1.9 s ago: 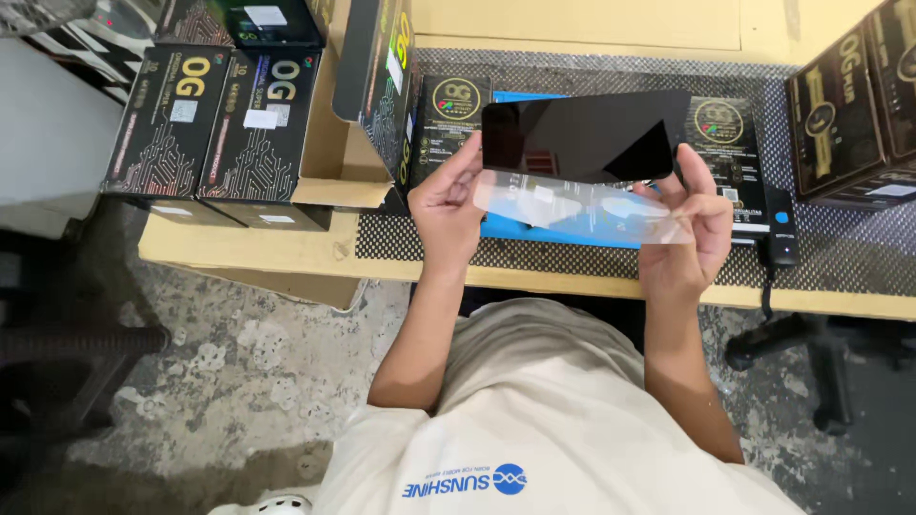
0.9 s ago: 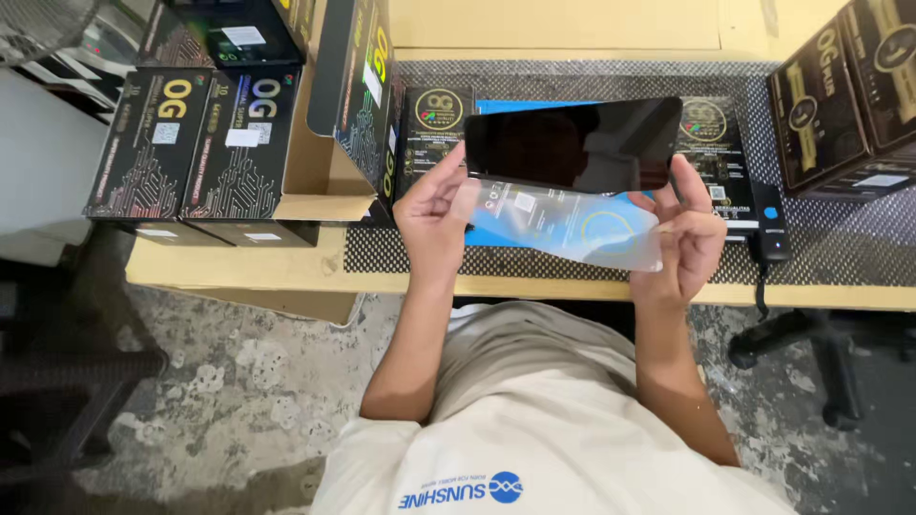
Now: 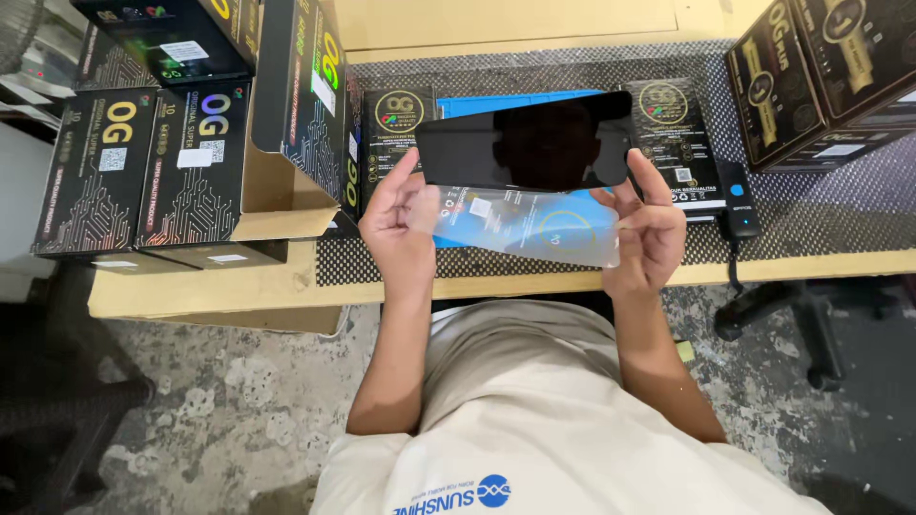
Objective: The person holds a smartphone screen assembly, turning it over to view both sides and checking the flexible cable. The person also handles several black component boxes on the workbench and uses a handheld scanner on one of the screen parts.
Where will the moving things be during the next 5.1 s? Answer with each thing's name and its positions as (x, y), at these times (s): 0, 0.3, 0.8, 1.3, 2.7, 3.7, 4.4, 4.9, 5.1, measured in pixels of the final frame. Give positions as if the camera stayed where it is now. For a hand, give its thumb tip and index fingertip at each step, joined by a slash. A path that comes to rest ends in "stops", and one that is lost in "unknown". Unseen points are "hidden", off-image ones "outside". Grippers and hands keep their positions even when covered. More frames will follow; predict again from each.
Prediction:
smartphone screen assembly with orange flex cable: (525, 142) (522, 140) (515, 141) (532, 152) (536, 185) (550, 135) (587, 111) (579, 115) (581, 115)
clear protective film with printed logo: (521, 225) (520, 221) (525, 208) (541, 173) (539, 186) (553, 129) (585, 90) stops
left hand: (428, 190)/(407, 159) (428, 189)/(409, 159) (432, 192)/(410, 160) (446, 195)/(420, 151) (441, 201)/(436, 145) (429, 126)/(433, 102) (455, 103)/(455, 76) (460, 107)/(460, 81) (460, 108)/(460, 80)
right hand: (628, 230)/(628, 227) (629, 222)/(628, 220) (625, 203)/(626, 203) (643, 191)/(643, 192) (650, 208)/(645, 207) (694, 115)/(684, 117) (751, 57)/(738, 73) (740, 56)/(726, 70) (741, 60)/(732, 73)

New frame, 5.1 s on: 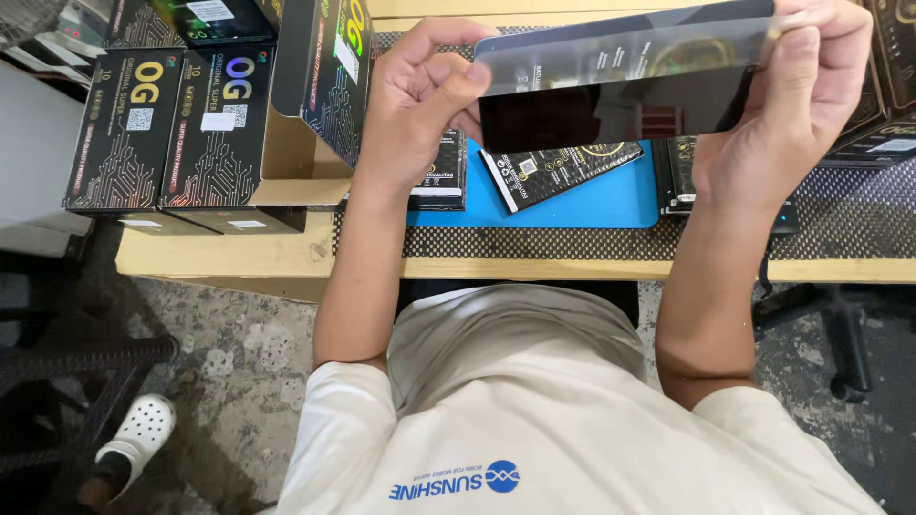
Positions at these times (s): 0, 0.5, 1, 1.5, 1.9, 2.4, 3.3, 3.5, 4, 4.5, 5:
smartphone screen assembly with orange flex cable: (618, 86) (618, 100) (622, 163) (633, 185) (653, 204) (639, 221) (650, 229) (629, 184) (616, 122) (629, 129) (598, 95)
clear protective film with printed logo: (624, 53) (625, 67) (645, 119) (650, 168) (656, 211) (646, 228) (655, 231) (632, 184) (616, 122) (629, 129) (598, 95)
left hand: (488, 72)/(491, 42) (491, 92)/(498, 56) (505, 154)/(514, 126) (516, 172)/(522, 149) (517, 178)/(525, 151) (510, 190)/(522, 159) (517, 188)/(528, 159) (506, 172)/(512, 140) (523, 176)/(518, 140) (519, 180)/(512, 148) (550, 195)/(524, 168)
right hand: (806, 28)/(793, 43) (804, 40)/(794, 51) (812, 51)/(804, 54) (831, 151)/(830, 161) (795, 284)/(798, 270) (780, 300)/(775, 294) (786, 299)/(789, 298) (888, 306)/(861, 281) (556, 282)/(549, 198) (902, 170)/(876, 97) (588, 186)/(590, 149)

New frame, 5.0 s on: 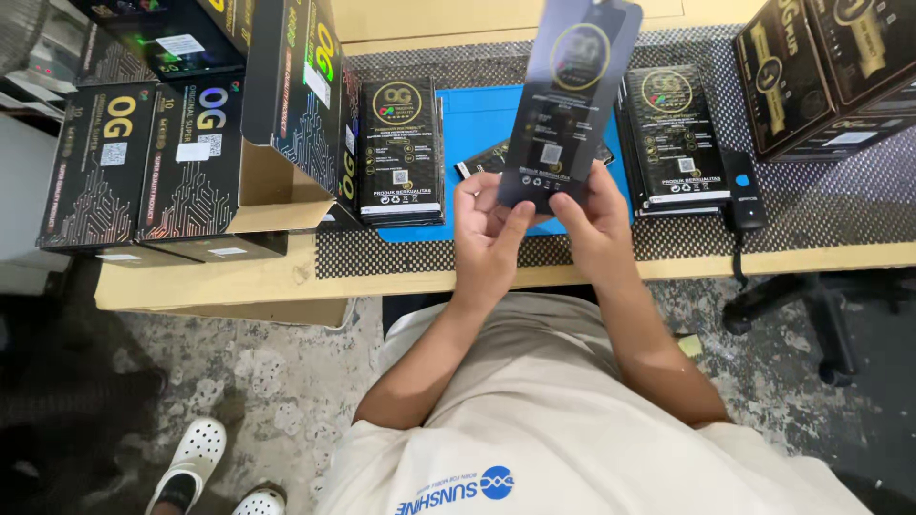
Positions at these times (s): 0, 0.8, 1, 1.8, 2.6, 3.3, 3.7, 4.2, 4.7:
smartphone screen assembly with orange flex cable: (568, 104) (592, 115) (599, 115) (595, 113) (597, 122) (574, 122) (531, 132) (487, 103) (494, 112)
clear protective film with printed logo: (568, 104) (592, 115) (599, 115) (595, 113) (597, 122) (574, 122) hidden hidden hidden
left hand: (529, 204)/(501, 179) (533, 204)/(532, 173) (526, 200)/(533, 171) (527, 209)/(527, 175) (532, 216)/(536, 175) (530, 216)/(510, 168) (555, 220)/(531, 153) (511, 223)/(495, 125) (515, 250)/(482, 117)
right hand: (565, 193)/(564, 156) (565, 199)/(570, 179) (567, 197)/(573, 178) (564, 197)/(571, 170) (574, 201)/(580, 174) (567, 204)/(570, 180) (531, 224)/(550, 174) (541, 241)/(586, 173) (527, 258)/(529, 250)

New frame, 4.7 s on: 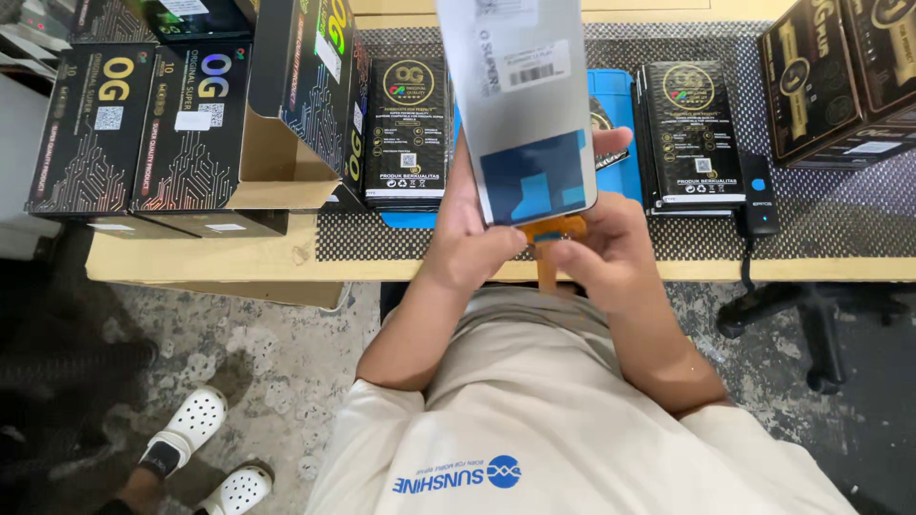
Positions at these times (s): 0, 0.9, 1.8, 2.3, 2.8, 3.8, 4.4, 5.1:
smartphone screen assembly with orange flex cable: (521, 97) (520, 105) (509, 99) (490, 76) (489, 73) (492, 92) (521, 103) (544, 121)
left hand: (532, 243)/(508, 101) (502, 221)/(507, 97) (487, 197)/(523, 106) (473, 165)/(501, 81) (470, 155)/(495, 76) (479, 169)/(502, 95) (506, 179)/(536, 110) (550, 226)/(527, 139)
right hand: (544, 252)/(546, 243) (564, 229)/(552, 251) (532, 250)/(536, 242) (528, 279)/(534, 257) (563, 318)/(560, 317) (553, 242)/(566, 215) (602, 142)/(598, 132) (613, 191)/(655, 49)

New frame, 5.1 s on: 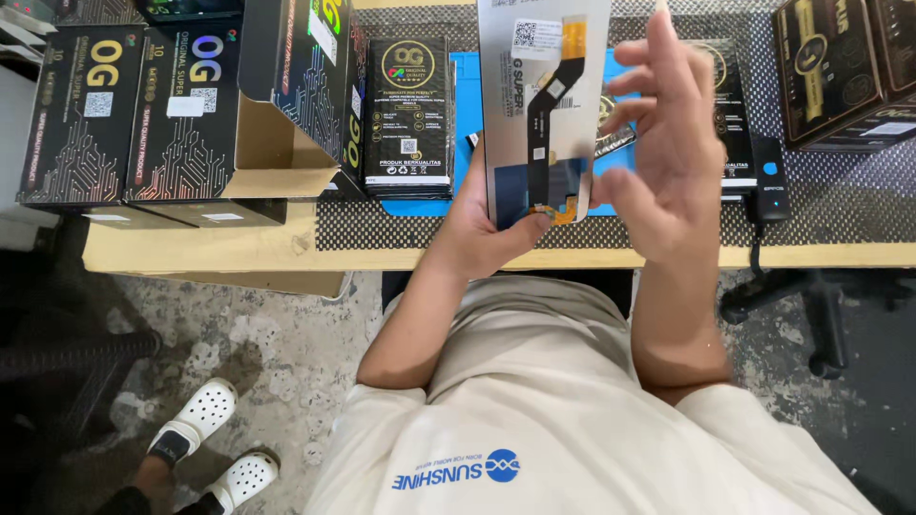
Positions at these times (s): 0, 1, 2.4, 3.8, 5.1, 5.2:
smartphone screen assembly with orange flex cable: (541, 103) (529, 87) (561, 162) (563, 229) (533, 79) (541, 76)
left hand: (547, 213)/(524, 122) (556, 189)/(528, 106) (533, 291)/(572, 181) (513, 320)/(536, 320) (545, 187)/(527, 100) (552, 180)/(537, 102)
right hand: (613, 177)/(658, 24) (530, 192)/(595, 97) (567, 259)/(561, 219) (604, 240)/(579, 121) (572, 119)/(591, 23) (560, 118)/(595, 26)

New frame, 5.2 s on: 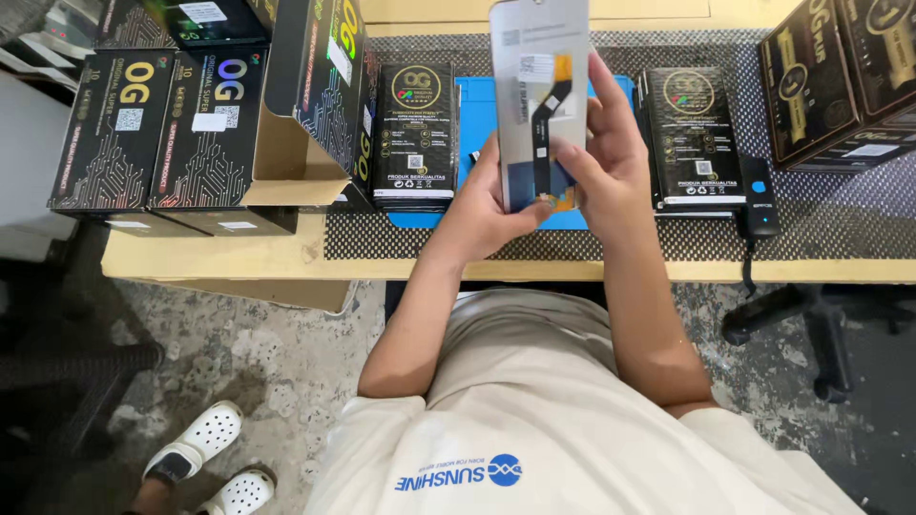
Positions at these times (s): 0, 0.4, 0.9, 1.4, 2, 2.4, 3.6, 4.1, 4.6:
smartphone screen assembly with orange flex cable: (542, 103) (573, 101) (582, 104) (587, 137) (590, 190) (591, 225) (538, 144) (513, 159) (517, 162)
left hand: (553, 198)/(539, 127) (574, 217)/(529, 99) (572, 226)/(589, 209) (590, 254)/(609, 252) (610, 163)/(633, 150) (621, 137)/(645, 112) (517, 193)/(515, 149) (516, 223)/(506, 172) (523, 223)/(515, 170)
right hand: (560, 142)/(591, 60) (576, 130)/(623, 54) (585, 146)/(601, 68) (589, 166)/(594, 77) (584, 210)/(577, 145) (580, 207)/(581, 189) (595, 190)/(597, 85) (728, 210)/(742, 185) (743, 232)/(769, 185)

